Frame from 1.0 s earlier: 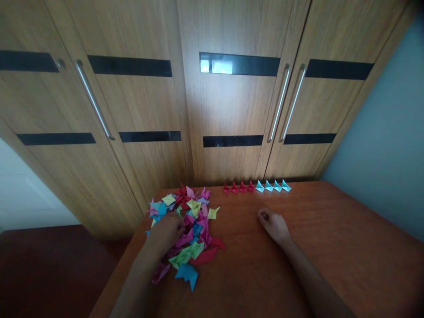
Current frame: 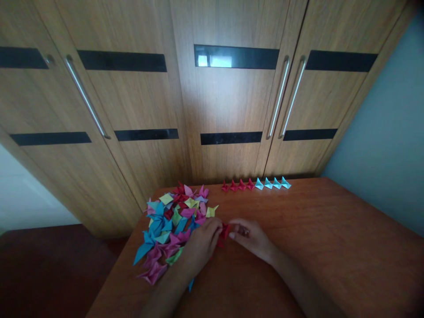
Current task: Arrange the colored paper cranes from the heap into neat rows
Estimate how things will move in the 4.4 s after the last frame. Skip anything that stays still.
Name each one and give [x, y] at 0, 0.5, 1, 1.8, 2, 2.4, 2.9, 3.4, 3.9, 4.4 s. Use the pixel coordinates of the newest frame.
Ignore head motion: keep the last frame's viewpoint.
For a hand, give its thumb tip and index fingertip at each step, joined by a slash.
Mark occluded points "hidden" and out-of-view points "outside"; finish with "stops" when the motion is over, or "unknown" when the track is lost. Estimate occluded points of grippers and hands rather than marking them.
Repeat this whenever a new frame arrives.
red paper crane: [225, 231] [229, 227] [230, 230] [286, 190] stops
left hand: [220, 230]/[226, 233] [222, 226]/[222, 221] [222, 229]/[224, 228] [220, 230]/[225, 232] [221, 231]/[226, 233] [222, 233]/[228, 234] [218, 231]/[225, 231] [181, 199]/[185, 196] stops
right hand: [231, 234]/[228, 228] [236, 226]/[235, 230] [237, 229]/[237, 232] [288, 194]/[292, 196] [287, 193]/[291, 195] [287, 193]/[291, 196] [276, 203]/[278, 207] [255, 211]/[257, 215] stops

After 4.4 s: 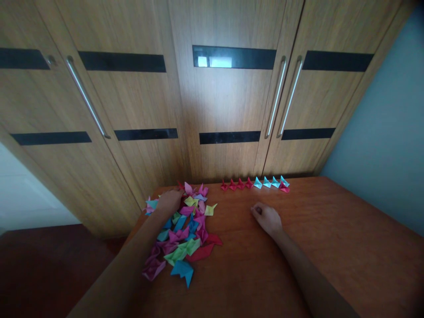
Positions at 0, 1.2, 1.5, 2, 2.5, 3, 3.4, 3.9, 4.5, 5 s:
red paper crane: [180, 193] [225, 225] [224, 224] [251, 197] [278, 191] [275, 188] stops
left hand: [181, 197]/[184, 195] [223, 227]/[223, 218] [220, 225]/[221, 224] [218, 224]/[221, 222] [220, 234]/[228, 229] [220, 236]/[229, 230] [220, 236]/[229, 230] [195, 215]/[201, 211] [169, 209]/[167, 212] [169, 207]/[167, 213]
right hand: [254, 209]/[254, 213] [231, 226]/[231, 229] [231, 225]/[231, 227] [259, 201]/[259, 202] [282, 195]/[285, 195] [278, 192]/[282, 194] [275, 196]/[279, 199] [247, 214]/[247, 217] stops

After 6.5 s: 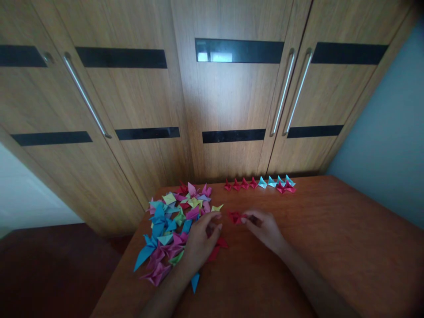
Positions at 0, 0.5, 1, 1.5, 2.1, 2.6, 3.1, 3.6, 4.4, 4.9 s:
red paper crane: [237, 217] [275, 194] [271, 188] stops
left hand: [219, 226]/[222, 216] [223, 234]/[230, 230] [222, 234]/[230, 232] [223, 234]/[231, 232] [223, 234]/[231, 233] [222, 235]/[231, 233] [222, 235]/[230, 234] [221, 236]/[230, 235] [195, 213]/[200, 210] [182, 202]/[184, 203]
right hand: [245, 218]/[243, 219] [276, 196]/[279, 198] [272, 192]/[275, 193] [284, 197]/[289, 199] [284, 193]/[286, 195] [283, 194]/[287, 197] [271, 192]/[275, 195] [273, 191]/[276, 194] [253, 212]/[254, 215] [251, 212]/[253, 216]

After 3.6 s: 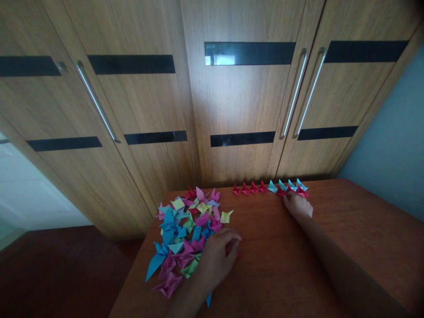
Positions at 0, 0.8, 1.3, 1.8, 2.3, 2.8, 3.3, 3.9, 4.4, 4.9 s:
red paper crane: [194, 211] hidden hidden hidden [232, 223] [241, 227] [278, 202] [272, 194] stops
left hand: [235, 244]/[244, 244] [206, 220]/[211, 217] [192, 207]/[194, 207] [190, 204]/[193, 203] [224, 223]/[230, 220] [229, 233]/[236, 226] [239, 248]/[249, 241] [230, 242]/[239, 234] stops
right hand: [284, 196]/[287, 198] [264, 218]/[265, 221] [263, 218]/[264, 222] [263, 218]/[264, 222] [255, 221]/[253, 223] [251, 227]/[250, 230] [280, 207]/[283, 210] [275, 198]/[278, 200] [275, 198]/[277, 201] [276, 209]/[277, 212]

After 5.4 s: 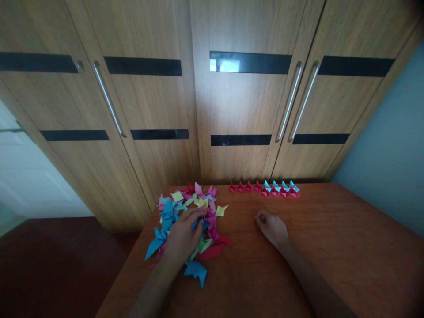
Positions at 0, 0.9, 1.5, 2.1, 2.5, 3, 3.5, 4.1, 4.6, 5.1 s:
blue paper crane: [197, 270] [206, 292] [217, 269] [235, 226] [241, 222] [239, 221] [247, 228] [250, 232] [254, 220] [261, 197]
left hand: [202, 221]/[208, 213] [194, 299]/[204, 278] [207, 274]/[216, 264] [228, 228]/[232, 223] [237, 221]/[236, 224] [234, 220]/[236, 218] [244, 239]/[247, 238] [243, 241]/[250, 243] [247, 226]/[253, 225] [259, 198]/[261, 200]
right hand: [258, 218]/[259, 221] [259, 218]/[259, 221] [259, 218]/[259, 222] [253, 219]/[250, 217] [245, 227]/[239, 223] [244, 226]/[241, 225] [249, 224]/[248, 225] [248, 229]/[246, 229] [259, 210]/[256, 212] [263, 214]/[259, 214]

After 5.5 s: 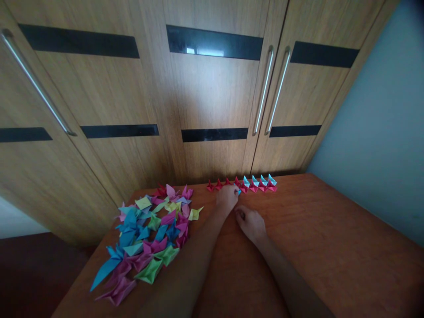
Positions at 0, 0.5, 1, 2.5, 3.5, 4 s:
blue paper crane: [172, 232] [172, 232] hidden [184, 232] [202, 238] [212, 237]
left hand: [237, 192]/[239, 193] [237, 192]/[239, 191] [212, 209]/[217, 207] [168, 236]/[175, 233] [189, 245]/[199, 233] [200, 245]/[206, 245]
right hand: [239, 214]/[236, 213] [240, 215]/[236, 214] [238, 217]/[234, 215] [222, 227]/[219, 225] [212, 235]/[211, 237] [218, 228]/[216, 230]

